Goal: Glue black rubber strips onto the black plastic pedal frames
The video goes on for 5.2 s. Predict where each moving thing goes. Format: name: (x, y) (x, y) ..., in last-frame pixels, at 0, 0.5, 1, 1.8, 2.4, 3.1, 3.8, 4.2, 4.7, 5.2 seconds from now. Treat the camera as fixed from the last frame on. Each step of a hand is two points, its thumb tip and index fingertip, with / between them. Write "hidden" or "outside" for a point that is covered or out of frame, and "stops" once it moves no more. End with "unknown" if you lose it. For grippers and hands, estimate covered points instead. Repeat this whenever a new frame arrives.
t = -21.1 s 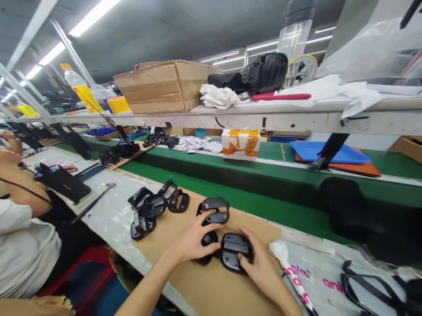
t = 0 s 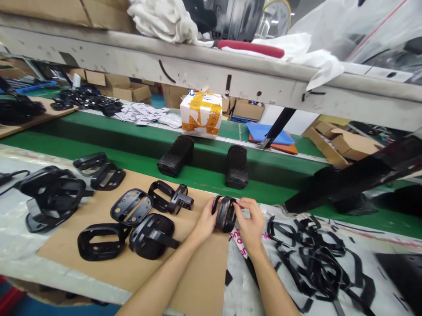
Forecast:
black plastic pedal frame: (225, 214) (227, 217) (238, 211) (242, 210) (241, 213) (228, 227) (236, 224) (239, 226) (241, 233) (226, 212)
left hand: (226, 205)/(226, 202) (226, 209)/(225, 207) (224, 202)/(229, 214) (233, 211)/(232, 213) (233, 214)/(231, 212) (225, 203)/(224, 216) (230, 207)/(230, 219) (230, 221)/(220, 230) (234, 226)/(226, 235) (217, 208)/(220, 210)
right hand: (236, 203)/(235, 204) (235, 206)/(230, 197) (245, 204)/(243, 197) (251, 206)/(251, 197) (248, 205)/(245, 197) (234, 209)/(227, 208) (245, 209)/(235, 207) (246, 217)/(241, 208) (249, 220)/(242, 210) (248, 260)/(246, 252)

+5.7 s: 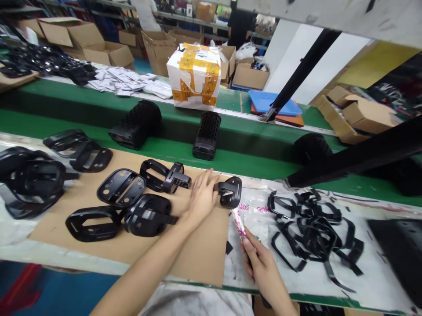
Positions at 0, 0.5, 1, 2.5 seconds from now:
hammer wrapped in white and pink tape: (242, 232) (242, 225) (251, 222) (250, 190)
left hand: (212, 190)/(219, 177) (213, 190)/(219, 178) (213, 192)/(220, 177) (227, 186)/(234, 191)
right hand: (240, 237)/(236, 228) (243, 233)/(240, 222) (247, 234)/(244, 226) (237, 203)/(244, 194)

